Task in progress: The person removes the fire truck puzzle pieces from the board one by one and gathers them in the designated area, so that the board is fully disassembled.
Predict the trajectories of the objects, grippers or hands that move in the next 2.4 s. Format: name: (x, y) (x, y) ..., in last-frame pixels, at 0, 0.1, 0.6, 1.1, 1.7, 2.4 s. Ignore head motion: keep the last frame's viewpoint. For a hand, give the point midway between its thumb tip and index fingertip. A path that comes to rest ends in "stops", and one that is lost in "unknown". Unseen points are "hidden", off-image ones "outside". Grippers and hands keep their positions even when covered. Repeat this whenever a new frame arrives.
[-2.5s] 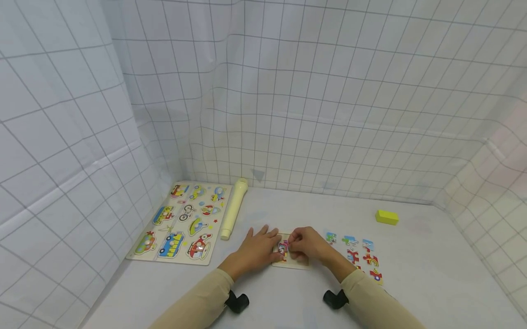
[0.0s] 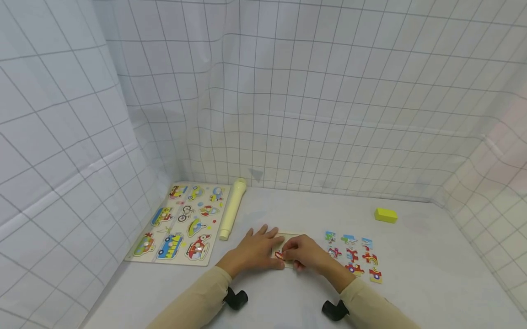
red, white and yellow corner jigsaw piece: (280, 257) (280, 257) (281, 255) (294, 252) (333, 261) (331, 268)
right hand: (274, 255) (274, 256) (274, 251) (289, 249) (327, 257) (326, 262)

